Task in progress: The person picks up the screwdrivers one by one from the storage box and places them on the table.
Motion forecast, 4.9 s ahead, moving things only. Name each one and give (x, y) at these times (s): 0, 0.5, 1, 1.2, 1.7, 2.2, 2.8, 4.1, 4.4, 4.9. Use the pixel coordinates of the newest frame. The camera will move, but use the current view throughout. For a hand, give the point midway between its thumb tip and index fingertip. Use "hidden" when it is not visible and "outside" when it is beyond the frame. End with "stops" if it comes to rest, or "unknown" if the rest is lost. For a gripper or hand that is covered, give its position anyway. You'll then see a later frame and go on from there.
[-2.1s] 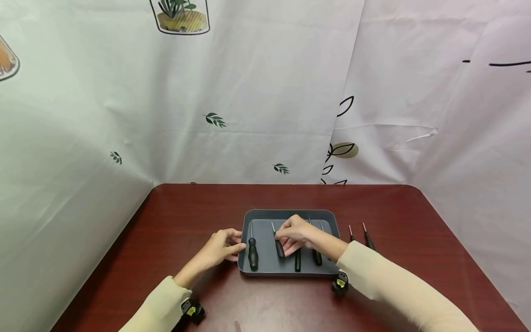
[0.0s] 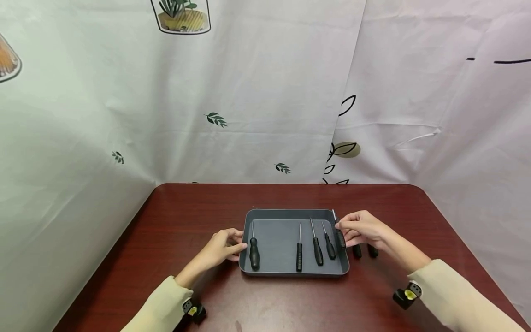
small black screwdriver: (339, 233) (354, 235) (372, 233) (376, 233) (383, 235) (388, 238) stops
right hand: (335, 231) (351, 232) (370, 231) (374, 231) (380, 234) (386, 238) (385, 240) (379, 227) (366, 219) (344, 216)

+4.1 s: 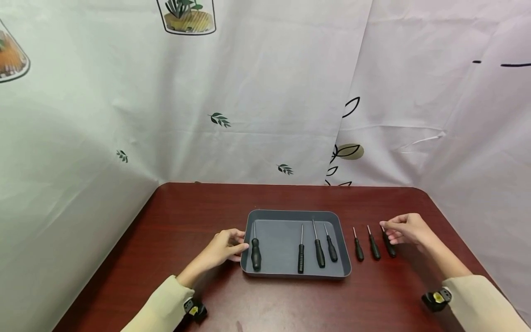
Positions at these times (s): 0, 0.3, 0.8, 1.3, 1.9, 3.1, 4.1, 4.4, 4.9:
right hand: (382, 230) (369, 221) (347, 218) (317, 224) (290, 230) (259, 246) (249, 251) stops

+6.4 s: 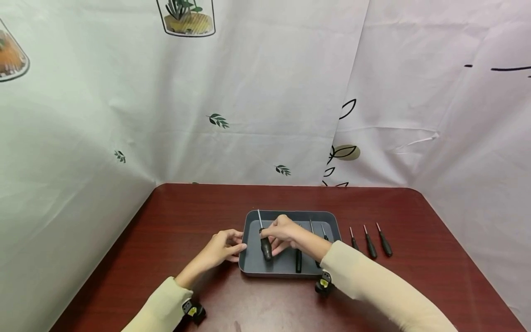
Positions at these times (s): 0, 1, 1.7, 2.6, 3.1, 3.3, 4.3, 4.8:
large thick-handled black screwdriver: (264, 240) (284, 235) (298, 234) (324, 233) (350, 231) (356, 232) (392, 232) (401, 234)
right hand: (258, 241) (278, 237) (293, 235) (320, 230) (344, 230) (352, 231) (390, 231) (400, 234)

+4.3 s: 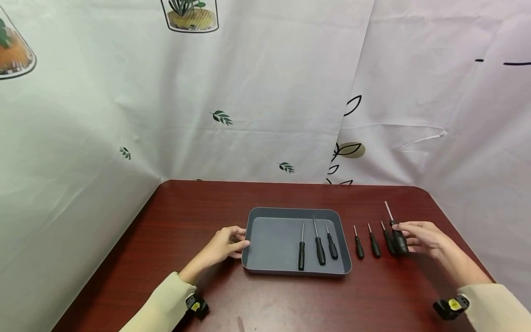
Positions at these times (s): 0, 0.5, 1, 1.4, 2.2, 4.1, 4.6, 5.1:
large thick-handled black screwdriver: (397, 231) (406, 234) (409, 237) stops
left hand: (244, 240) (244, 240) (244, 240) (244, 240) (244, 240) (252, 238) (266, 241) (284, 243)
right hand: (395, 230) (405, 234) (408, 238) (406, 240) (407, 241) (415, 234) (404, 226) (373, 224)

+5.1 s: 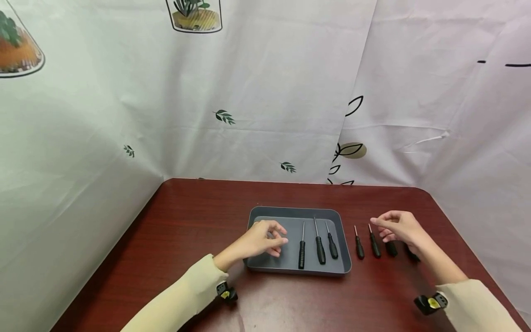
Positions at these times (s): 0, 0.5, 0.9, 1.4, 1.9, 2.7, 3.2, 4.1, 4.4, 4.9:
slim black screwdriver with ribbed handle: (302, 246) (302, 246) (302, 246) (302, 246) (302, 246) (301, 246) (297, 247) (289, 242) (286, 240) (276, 235)
left hand: (284, 241) (292, 244) (297, 246) (300, 247) (303, 250) (300, 253) (297, 253) (288, 247) (285, 244) (275, 239)
right hand: (373, 224) (350, 223) (343, 224) (339, 226) stops

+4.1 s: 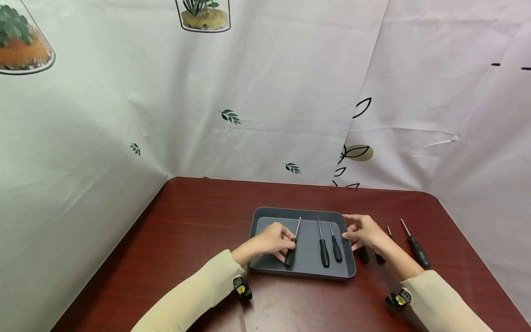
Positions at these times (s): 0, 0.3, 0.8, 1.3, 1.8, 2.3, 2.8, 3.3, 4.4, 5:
slim black screwdriver with ribbed handle: (294, 243) (290, 241) (281, 237) (267, 231) (252, 227) (241, 226) (240, 229) (241, 235) (240, 239) (239, 239)
left hand: (292, 249) (289, 246) (279, 241) (265, 235) (249, 230) (238, 229) (236, 232) (237, 238) (237, 242) (236, 242)

